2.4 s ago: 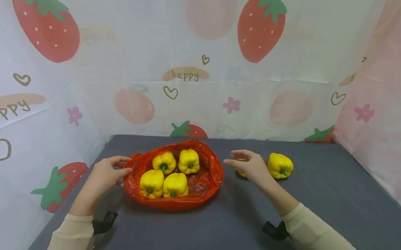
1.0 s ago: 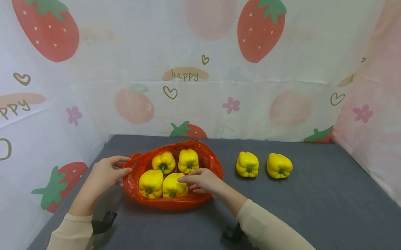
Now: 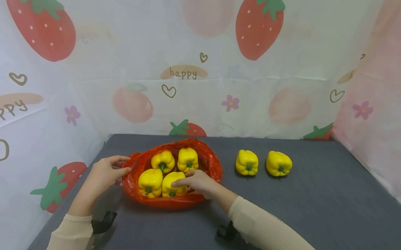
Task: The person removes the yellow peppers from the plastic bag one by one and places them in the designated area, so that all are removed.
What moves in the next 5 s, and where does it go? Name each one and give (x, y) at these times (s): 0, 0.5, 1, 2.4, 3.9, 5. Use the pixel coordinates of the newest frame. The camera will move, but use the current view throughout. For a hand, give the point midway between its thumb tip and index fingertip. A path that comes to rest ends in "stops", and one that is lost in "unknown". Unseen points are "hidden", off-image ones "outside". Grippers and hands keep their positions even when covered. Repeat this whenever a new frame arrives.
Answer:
yellow bell pepper: (174, 185) (177, 182) (183, 179) (220, 173) (263, 170) (291, 161)
right hand: (178, 176) (181, 173) (187, 168) (221, 163) (261, 160) (288, 154)

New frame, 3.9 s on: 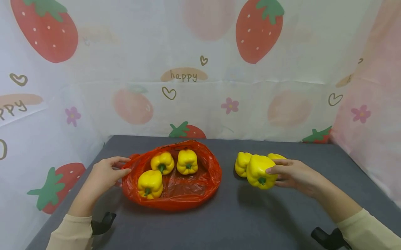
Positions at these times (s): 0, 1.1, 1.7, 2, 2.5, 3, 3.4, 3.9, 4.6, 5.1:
yellow bell pepper: (262, 172) (290, 164) (302, 162) (307, 160) (311, 161) (312, 164) (311, 165) (310, 168) stops
right hand: (260, 162) (287, 156) (297, 155) (302, 155) (305, 155) (306, 158) (304, 159) (307, 160) (307, 160) (306, 156)

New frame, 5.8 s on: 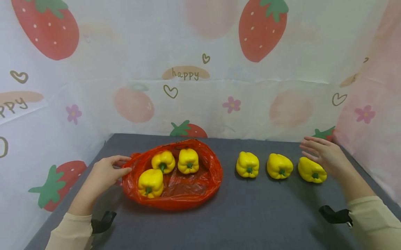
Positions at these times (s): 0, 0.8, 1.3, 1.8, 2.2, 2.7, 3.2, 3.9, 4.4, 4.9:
right hand: (294, 139) (251, 143) (229, 148) (211, 156) (192, 162) (174, 169) (163, 174) (160, 175) stops

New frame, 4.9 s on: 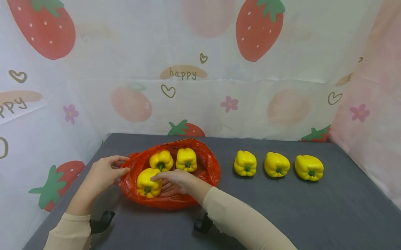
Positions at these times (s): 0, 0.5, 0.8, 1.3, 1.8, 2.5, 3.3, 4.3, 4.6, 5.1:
yellow bell pepper: (149, 183) (153, 180) (159, 178) (170, 175) (188, 172) (209, 176) (235, 188) (248, 198) (251, 198) (252, 199)
right hand: (157, 175) (162, 171) (168, 170) (179, 168) (194, 166) (214, 171) (236, 183) (249, 192) stops

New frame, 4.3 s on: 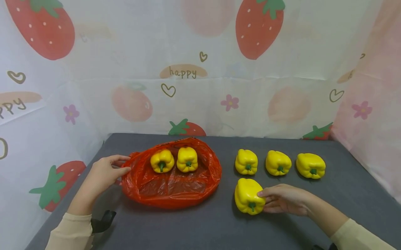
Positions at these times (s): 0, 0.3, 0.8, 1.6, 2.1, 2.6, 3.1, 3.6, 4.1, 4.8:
right hand: (250, 191) (254, 191) (254, 191) (254, 189) (254, 188) (254, 188) (253, 188) (257, 171) (236, 155) (199, 147)

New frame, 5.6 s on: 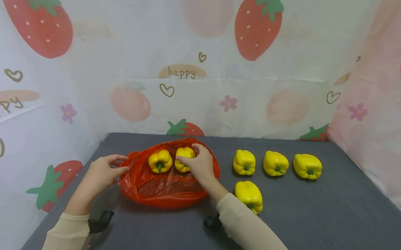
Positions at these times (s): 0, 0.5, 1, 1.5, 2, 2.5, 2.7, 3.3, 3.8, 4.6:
yellow bell pepper: (185, 160) (184, 159) (185, 159) (186, 159) (188, 158) (192, 160) (194, 161) (205, 162) (225, 163) (253, 166)
right hand: (184, 148) (183, 149) (184, 150) (185, 150) (188, 149) (193, 150) (195, 151) (208, 152) (226, 154) (251, 157)

